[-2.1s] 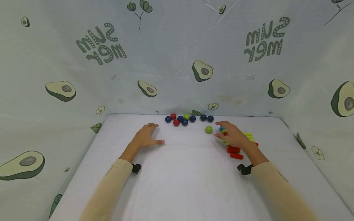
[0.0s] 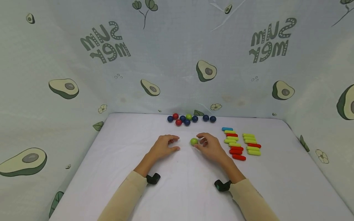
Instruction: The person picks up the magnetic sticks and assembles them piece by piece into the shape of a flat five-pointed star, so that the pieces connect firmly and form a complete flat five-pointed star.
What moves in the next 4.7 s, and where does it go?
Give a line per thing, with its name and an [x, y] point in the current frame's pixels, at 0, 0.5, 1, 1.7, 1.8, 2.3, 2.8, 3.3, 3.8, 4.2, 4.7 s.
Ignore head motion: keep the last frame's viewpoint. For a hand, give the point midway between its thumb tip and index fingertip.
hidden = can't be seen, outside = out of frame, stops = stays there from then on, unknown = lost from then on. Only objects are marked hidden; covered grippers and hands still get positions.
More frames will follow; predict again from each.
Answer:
green magnetic ball: [194, 142] [195, 143] [196, 142] [178, 148] [177, 150] [181, 151] [181, 151] [180, 151] [174, 153] stops
red magnetic stick: [239, 157] [239, 157] [239, 157] [236, 157] [235, 157] [215, 151] [195, 149] [189, 150] [183, 150] stops
left hand: [186, 144] [193, 144] [204, 143] [186, 150] stops
right hand: [203, 142] [234, 151] [250, 159] [244, 161] [242, 160] [223, 154] [201, 151] [196, 151] [192, 151] [203, 147] [197, 129]

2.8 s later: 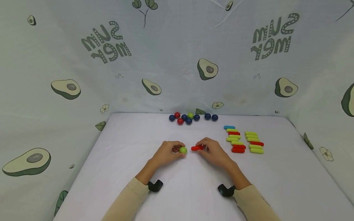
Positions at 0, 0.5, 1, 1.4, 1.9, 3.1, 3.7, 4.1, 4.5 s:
green magnetic ball: [183, 150] [182, 151] [176, 152] [175, 152] [175, 152] [173, 151] [174, 152] [173, 157] [171, 163]
red magnetic stick: [197, 148] [191, 149] [185, 149] [183, 149] [182, 149] [181, 148] [181, 149] [178, 149] [178, 152]
dark blue magnetic ball: [189, 122] [189, 122] [189, 122] [189, 122] [189, 122] [194, 140] [189, 145] [186, 145] [184, 147]
right hand: [203, 150] [197, 150] [194, 150] [205, 146] [199, 128] [200, 141] [194, 146] [192, 147] [213, 147]

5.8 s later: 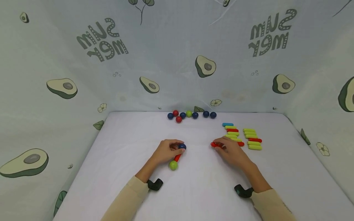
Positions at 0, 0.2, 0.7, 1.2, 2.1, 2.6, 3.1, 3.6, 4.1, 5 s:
green magnetic ball: [174, 165] [173, 165] [173, 165] [171, 167] [172, 171] [172, 174] [172, 174] [172, 173] [174, 175] [177, 181]
red magnetic stick: [178, 157] [177, 157] [177, 158] [175, 159] [173, 162] [172, 163] [173, 163] [173, 162] [173, 164] [173, 169]
dark blue magnetic ball: [183, 147] [183, 147] [182, 148] [179, 148] [173, 148] [173, 148] [173, 147] [173, 147] [172, 152] [170, 160]
red magnetic stick: [217, 145] [207, 146] [193, 146] [188, 146] [180, 146] [180, 147] [181, 145] [181, 146] [180, 146] [175, 154]
red magnetic ball: [179, 119] [179, 119] [179, 119] [179, 119] [179, 119] [181, 123] [190, 133] [189, 141] [186, 143] [180, 144]
right hand: [222, 147] [213, 148] [199, 148] [194, 147] [186, 122] [186, 125] [196, 135] [196, 143] [193, 143] [239, 141]

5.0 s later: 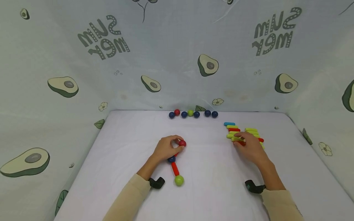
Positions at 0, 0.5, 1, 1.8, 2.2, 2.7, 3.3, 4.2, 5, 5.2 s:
green magnetic ball: [179, 180] [186, 178] [185, 180] [185, 179] [186, 179] [191, 180] [192, 180] [191, 182] stops
red magnetic stick: [175, 169] [179, 169] [179, 170] [179, 169] [179, 169] [182, 172] [183, 173] [182, 174] stops
dark blue magnetic ball: [171, 159] [173, 159] [173, 160] [173, 159] [173, 160] [173, 165] [174, 166] [173, 167] [172, 167] [171, 169]
red magnetic stick: [176, 153] [176, 152] [177, 153] [177, 153] [176, 153] [175, 158] [175, 159] [174, 160] [173, 161] [172, 162]
red magnetic ball: [182, 144] [180, 142] [181, 143] [181, 142] [180, 142] [176, 146] [176, 146] [175, 146] [175, 146] hidden
red magnetic stick: [241, 143] [238, 145] [216, 143] [193, 144] [188, 145] [182, 144] [184, 144] [185, 144] [184, 145] [182, 146]
dark blue magnetic ball: [196, 114] [196, 114] [196, 114] [196, 114] [196, 114] [196, 114] [196, 114] [199, 131] [194, 143] [190, 143]
right hand: [241, 141] [244, 147] [222, 145] [197, 146] [196, 146] [193, 142] [203, 118] [205, 132] [199, 145] [198, 145]

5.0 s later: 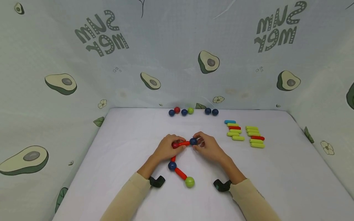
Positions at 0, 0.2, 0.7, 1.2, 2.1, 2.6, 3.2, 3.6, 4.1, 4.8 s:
dark blue magnetic ball: [172, 166] [171, 168] [171, 172] [171, 174] [170, 174] [171, 173] [171, 174] [172, 178] stops
red magnetic stick: [173, 159] [171, 160] [171, 163] [170, 164] [170, 164] [170, 163] [167, 164] [166, 168] stops
red magnetic ball: [175, 145] hidden hidden hidden hidden hidden hidden [162, 160] stops
red magnetic stick: [184, 144] [181, 144] [179, 146] [179, 147] [178, 146] [178, 146] [173, 145] hidden hidden hidden
dark blue magnetic ball: [194, 141] [190, 142] [187, 143] [186, 144] [186, 144] [185, 144] [177, 140] [173, 142] stops
yellow-green magnetic stick: [238, 138] [238, 138] [238, 139] [238, 140] [204, 149] [194, 147] [186, 142] [182, 142] stops
dark blue magnetic ball: [215, 112] [215, 112] [215, 112] [215, 112] [215, 112] [215, 112] [215, 112] [215, 112] [214, 114] [206, 136]
left hand: [192, 145] [193, 143] [192, 144] [192, 146] [192, 145] [192, 145] [187, 142] [185, 144] [187, 145] [188, 144]
right hand: [199, 143] [198, 143] [230, 138] [246, 143] [209, 150] [199, 149] [203, 140] [218, 123] [220, 114] [212, 136]

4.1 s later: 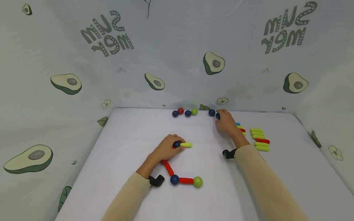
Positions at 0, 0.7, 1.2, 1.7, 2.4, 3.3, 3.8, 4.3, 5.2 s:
green magnetic ball: [198, 182] [198, 182] [198, 182] [198, 182] [200, 181] [200, 184] [200, 185] [200, 185] [211, 159]
red magnetic stick: [186, 181] [187, 181] [186, 181] [186, 181] [189, 182] [189, 186] [189, 186] [189, 186] [208, 169]
dark blue magnetic ball: [175, 180] [175, 179] [174, 180] [175, 180] [177, 182] [177, 187] [177, 188] [176, 187] [203, 180]
red magnetic stick: [169, 169] [169, 169] [169, 169] [169, 169] [170, 173] [169, 179] [169, 179] [169, 178] [192, 181]
red magnetic ball: [164, 161] [164, 161] [164, 161] [164, 161] [164, 164] [162, 170] [161, 169] [162, 169] [180, 182]
red magnetic stick: hidden hidden hidden hidden [168, 159] [165, 163] [165, 163] [165, 162] [176, 171]
dark blue magnetic ball: [176, 144] [176, 144] [176, 144] [176, 144] [175, 145] hidden hidden hidden [171, 160]
yellow-green magnetic stick: [186, 145] [187, 144] [187, 144] [187, 145] [183, 144] [180, 146] [181, 148] [181, 147] [176, 155]
dark blue magnetic ball: [218, 115] [210, 138] [199, 145] [196, 145] [192, 141] [189, 144] [189, 145] [190, 145] [180, 143]
yellow-green magnetic stick: [238, 137] [238, 137] [238, 137] [238, 137] [238, 137] [210, 148] [198, 150] [198, 151] [189, 143]
right hand: [224, 116] [216, 138] [205, 147] [208, 145] [245, 140] [217, 149] [204, 152] [209, 169] [217, 163]

